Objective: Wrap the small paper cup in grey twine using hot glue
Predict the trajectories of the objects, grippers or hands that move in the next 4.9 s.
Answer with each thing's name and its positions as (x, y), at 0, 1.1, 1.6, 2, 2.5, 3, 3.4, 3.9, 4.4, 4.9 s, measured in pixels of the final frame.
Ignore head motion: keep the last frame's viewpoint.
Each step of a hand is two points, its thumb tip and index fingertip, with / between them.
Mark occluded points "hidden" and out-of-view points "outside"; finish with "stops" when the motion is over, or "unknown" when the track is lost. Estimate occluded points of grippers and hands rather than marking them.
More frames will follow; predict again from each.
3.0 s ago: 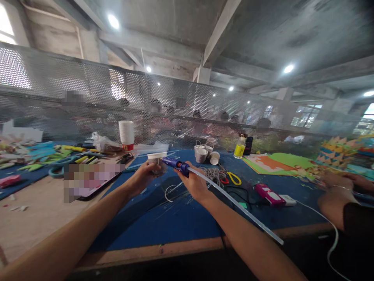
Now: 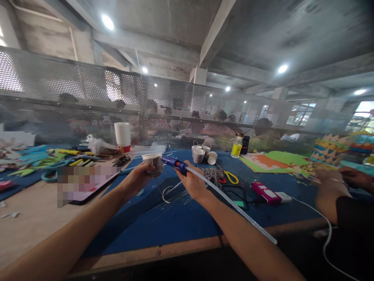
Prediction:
small paper cup wrapped in twine: hidden hidden (152, 163) (153, 164) (153, 163) (156, 165) (159, 167) (160, 168) (162, 168) (163, 169)
blue hot glue gun: (177, 165) (178, 164) (178, 164) (179, 165) (186, 162) (173, 179) (175, 180) (178, 181) stops
right hand: (176, 170)/(181, 170) (176, 169)/(181, 169) (176, 169)/(182, 169) (175, 168)/(179, 167) (183, 168)/(183, 168) (172, 181)/(179, 179) (162, 180)/(167, 176) (175, 171)/(174, 169) (179, 166)/(179, 166) (181, 163)/(181, 165)

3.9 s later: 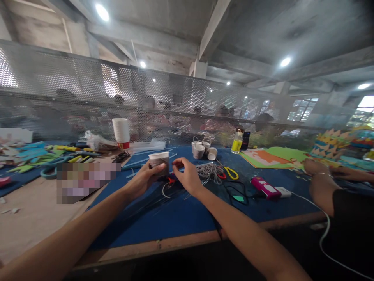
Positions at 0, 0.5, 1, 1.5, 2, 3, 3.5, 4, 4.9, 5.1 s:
left hand: (166, 165)/(168, 159) (167, 165)/(169, 160) (167, 167)/(170, 161) (167, 167)/(171, 162) (168, 167)/(172, 162) (168, 169)/(175, 164) (168, 170)/(175, 164) (168, 169)/(173, 164) (172, 169)/(174, 162) (171, 167)/(171, 161)
right hand: (175, 167)/(174, 165) (179, 161)/(178, 162) (181, 159)/(181, 161) (180, 159)/(181, 162) (180, 160)/(181, 162) (177, 161)/(178, 164) stops

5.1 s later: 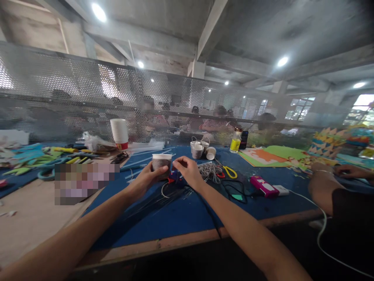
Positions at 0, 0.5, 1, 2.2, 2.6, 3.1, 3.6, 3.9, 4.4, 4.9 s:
small paper cup wrapped in twine: (162, 165) (159, 163) (157, 161) (157, 161) (154, 162) (152, 161) stops
blue hot glue gun: (176, 176) (176, 176) (173, 176) (183, 151) (182, 153) (175, 161) stops
left hand: (170, 167)/(170, 162) (168, 166)/(170, 164) (165, 167)/(164, 163) (163, 164)/(165, 162) (155, 165)/(160, 162) (152, 163)/(159, 160) stops
right hand: (174, 162)/(174, 165) (167, 173)/(165, 168) (173, 171)/(178, 171) (181, 159)/(185, 153) (177, 158)/(176, 159) (170, 167)/(174, 167) stops

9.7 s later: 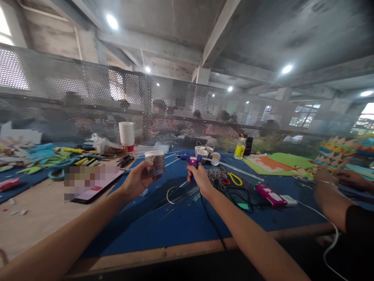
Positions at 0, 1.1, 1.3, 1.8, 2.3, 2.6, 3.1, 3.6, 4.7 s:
small paper cup wrapped in twine: (155, 163) (159, 164) (161, 166) (163, 168) (163, 169) stops
blue hot glue gun: (192, 160) (180, 181) stops
left hand: (154, 165)/(159, 158) (162, 166)/(165, 161) (166, 169)/(168, 162) (167, 170)/(171, 163) (167, 170)/(173, 166) (169, 171)/(173, 166) (169, 172)/(174, 167) stops
right hand: (188, 166)/(188, 167) (174, 171)/(178, 171) (163, 175)/(171, 171) (174, 167)/(176, 169) (177, 165)/(178, 168) stops

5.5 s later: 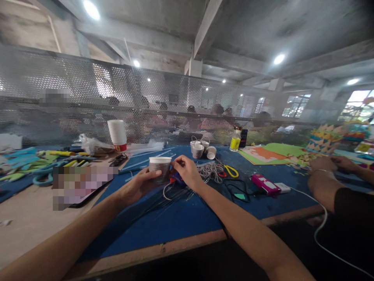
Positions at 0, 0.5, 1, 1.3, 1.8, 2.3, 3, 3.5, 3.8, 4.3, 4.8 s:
left hand: (162, 171)/(170, 165) (162, 171)/(170, 165) (162, 172)/(170, 166) (161, 172)/(170, 166) (159, 166)/(166, 163) (163, 170)/(167, 160) (160, 165)/(161, 162) (161, 166)/(164, 162) (159, 164)/(164, 161) (162, 167)/(167, 162) (159, 165)/(163, 163)
right hand: (171, 162)/(175, 166) (172, 163)/(174, 166) (172, 163)/(174, 166) (171, 163)/(174, 166) (168, 164)/(168, 165) (164, 169)/(170, 164) (168, 165)/(164, 165) (168, 165)/(168, 164) (168, 166)/(169, 163) (165, 171)/(170, 164) (172, 164)/(173, 161)

